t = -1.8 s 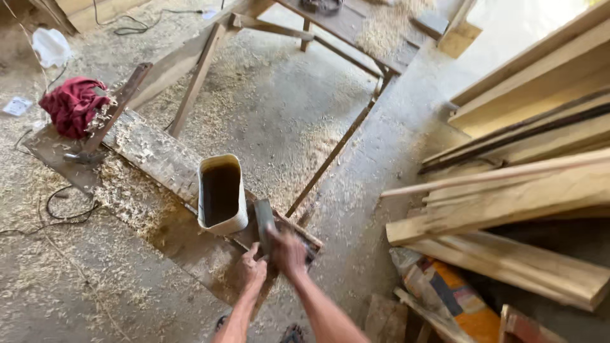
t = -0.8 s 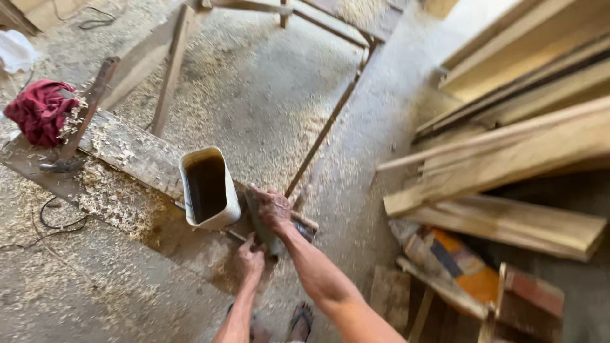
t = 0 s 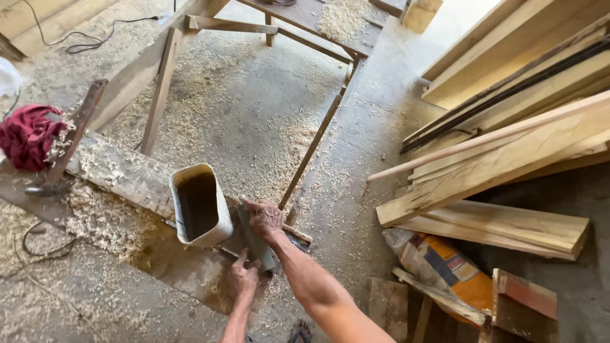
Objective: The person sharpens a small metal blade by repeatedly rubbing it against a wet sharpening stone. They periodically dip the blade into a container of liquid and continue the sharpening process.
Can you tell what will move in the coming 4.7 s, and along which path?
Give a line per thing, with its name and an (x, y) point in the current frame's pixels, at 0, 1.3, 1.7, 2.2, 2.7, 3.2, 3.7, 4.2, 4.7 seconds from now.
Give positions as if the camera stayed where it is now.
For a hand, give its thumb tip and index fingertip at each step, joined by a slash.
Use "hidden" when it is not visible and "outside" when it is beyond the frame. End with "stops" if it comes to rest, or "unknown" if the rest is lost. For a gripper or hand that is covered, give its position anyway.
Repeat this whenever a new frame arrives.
small metal blade: (250, 209) (250, 206) (247, 201) hidden hidden hidden hidden (182, 203) (247, 234)
left hand: (255, 262)/(244, 249) (256, 260)/(246, 247) (254, 258)/(247, 244) (251, 256)/(244, 240) (260, 273)/(249, 260) (210, 284)/(210, 270) outside/(111, 336) (151, 339)/(150, 326) (208, 288)/(208, 275)
right hand: (256, 218)/(251, 214) (255, 217)/(249, 212) (251, 210)/(243, 204) (253, 234)/(248, 218) (256, 209)/(253, 210) (198, 198)/(206, 197) (207, 211)/(206, 206) (177, 208)/(182, 202) (241, 238)/(241, 233)

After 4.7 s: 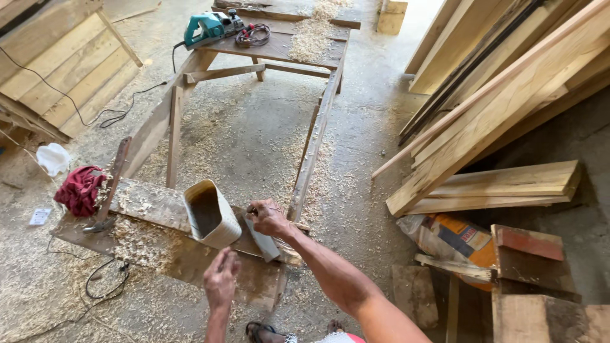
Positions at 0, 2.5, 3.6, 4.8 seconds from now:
small metal blade: (253, 212) hidden (256, 239) (231, 208)
left hand: (232, 257)/(232, 251) (332, 223)/(329, 217) (248, 244)/(240, 232) (199, 204)/(199, 202)
right hand: (248, 214)/(248, 212) (315, 233)/(311, 231) (262, 247)/(255, 237) (231, 210)/(229, 213)

